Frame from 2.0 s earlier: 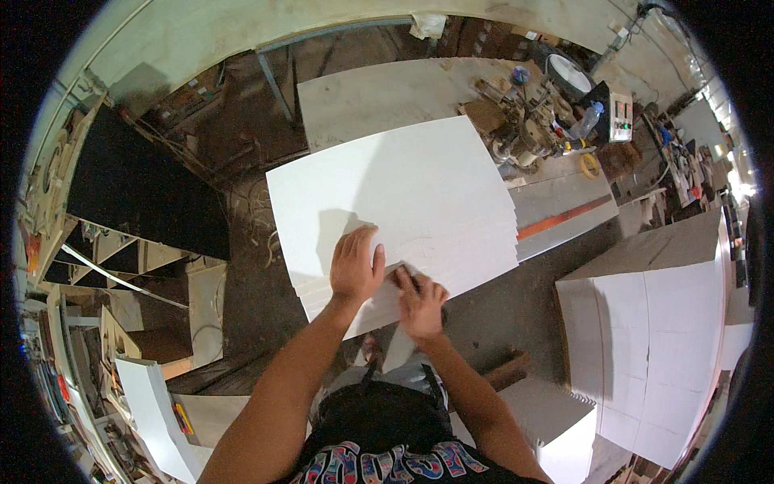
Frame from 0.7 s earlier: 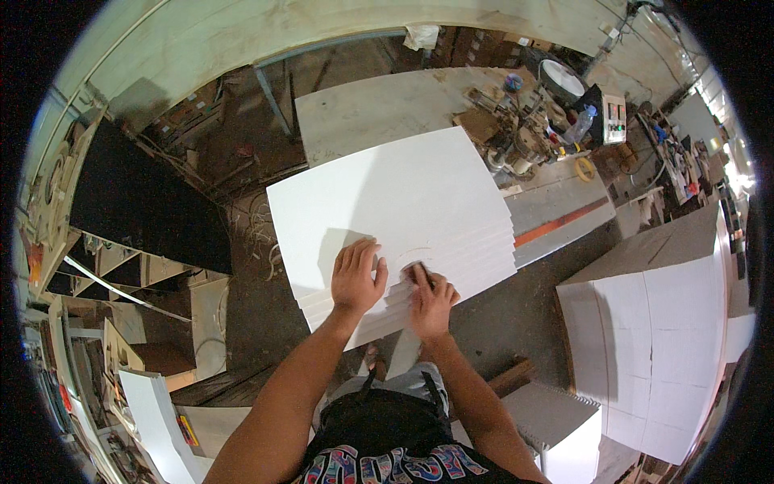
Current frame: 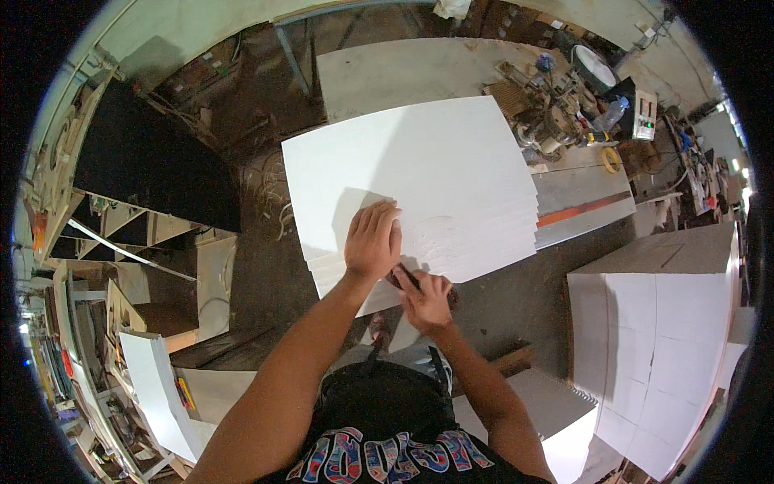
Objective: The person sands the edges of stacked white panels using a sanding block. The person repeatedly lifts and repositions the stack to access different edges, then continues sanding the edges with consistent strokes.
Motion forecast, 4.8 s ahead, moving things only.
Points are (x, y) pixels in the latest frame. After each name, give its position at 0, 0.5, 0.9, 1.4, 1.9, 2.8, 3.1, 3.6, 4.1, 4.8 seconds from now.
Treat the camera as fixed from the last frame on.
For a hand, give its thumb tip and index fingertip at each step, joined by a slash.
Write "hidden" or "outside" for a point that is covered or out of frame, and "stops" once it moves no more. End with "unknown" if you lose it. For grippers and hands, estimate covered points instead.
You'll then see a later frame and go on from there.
dark sanding block: (403, 277) (420, 259) (474, 238) (458, 252) (464, 247) (452, 250) (441, 259) (436, 261) (446, 254) (412, 270)
right hand: (406, 288)/(404, 265) (416, 272)/(419, 247) (459, 254)/(467, 227) (450, 264)/(457, 242) (457, 260)/(462, 237) (442, 268)/(453, 244) (433, 275)/(441, 250) (423, 278)/(429, 255) (433, 269)/(442, 246) (410, 285)/(411, 260)

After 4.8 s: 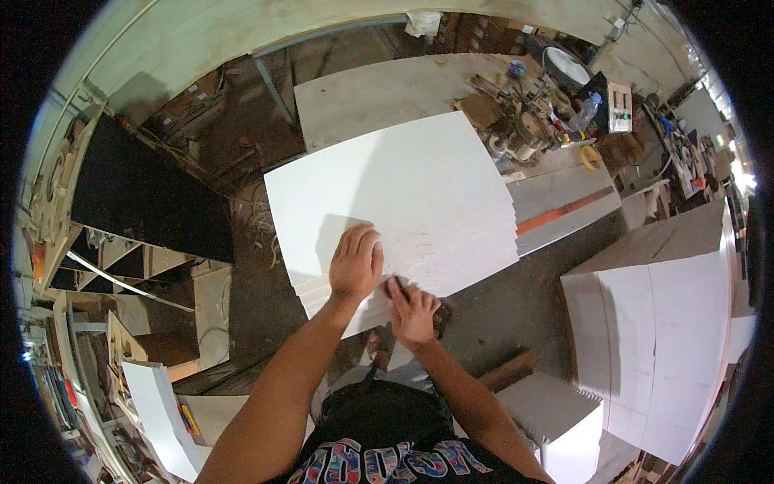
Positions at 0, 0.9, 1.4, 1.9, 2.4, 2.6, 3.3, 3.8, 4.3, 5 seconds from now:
dark sanding block: (397, 288) (419, 271) (430, 260) (438, 300) (423, 249) (417, 289) (403, 301) (401, 258) (422, 269) (408, 315)
right hand: (396, 303)/(395, 279) (412, 289)/(417, 266) (424, 278)/(428, 255) (434, 309)/(439, 290) (417, 266)/(422, 243) (413, 301)/(415, 279) (404, 314)/(402, 292) (399, 276)/(401, 252) (417, 288)/(418, 266) (405, 324)/(404, 304)

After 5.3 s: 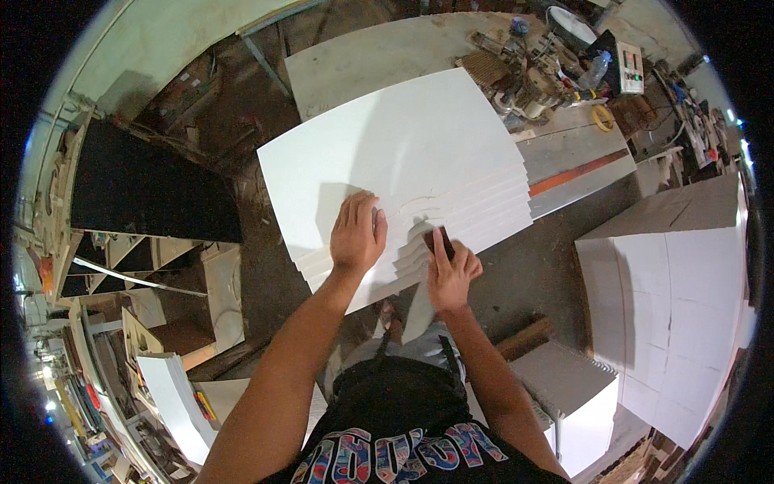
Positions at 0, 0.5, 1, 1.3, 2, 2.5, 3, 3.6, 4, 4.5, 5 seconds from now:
dark sanding block: (439, 242) (432, 278) (445, 281) (444, 214) (431, 268) (447, 263) (436, 269) (417, 281) (438, 272) (426, 284) (421, 286)
right hand: (430, 260)/(435, 235) (427, 290)/(428, 269) (443, 290)/(446, 269) (440, 235)/(441, 208) (427, 285)/(426, 263) (439, 278)/(441, 255) (429, 283)/(432, 261) (411, 294)/(411, 272) (429, 285)/(435, 263) (423, 296)/(424, 274) (420, 299)/(418, 277)

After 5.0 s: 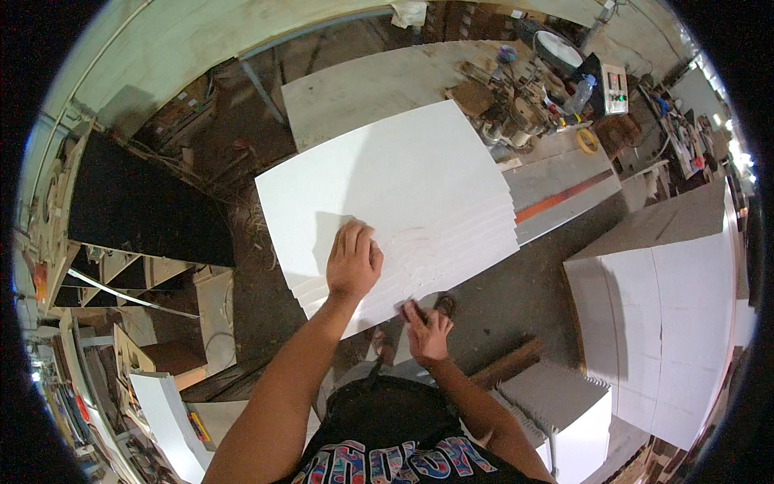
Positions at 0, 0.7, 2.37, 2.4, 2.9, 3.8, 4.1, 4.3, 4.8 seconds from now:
dark sanding block: (412, 312) (410, 310) (407, 249) (414, 245) (433, 252) (447, 314) (435, 276) (454, 280) (430, 294)
right hand: (412, 324)/(409, 303) (411, 319)/(409, 297) (408, 263)/(399, 240) (411, 259)/(404, 235) (424, 271)/(421, 247) (440, 320)/(440, 302) (438, 289)/(431, 269) (449, 291)/(443, 273) (435, 305)/(426, 286)

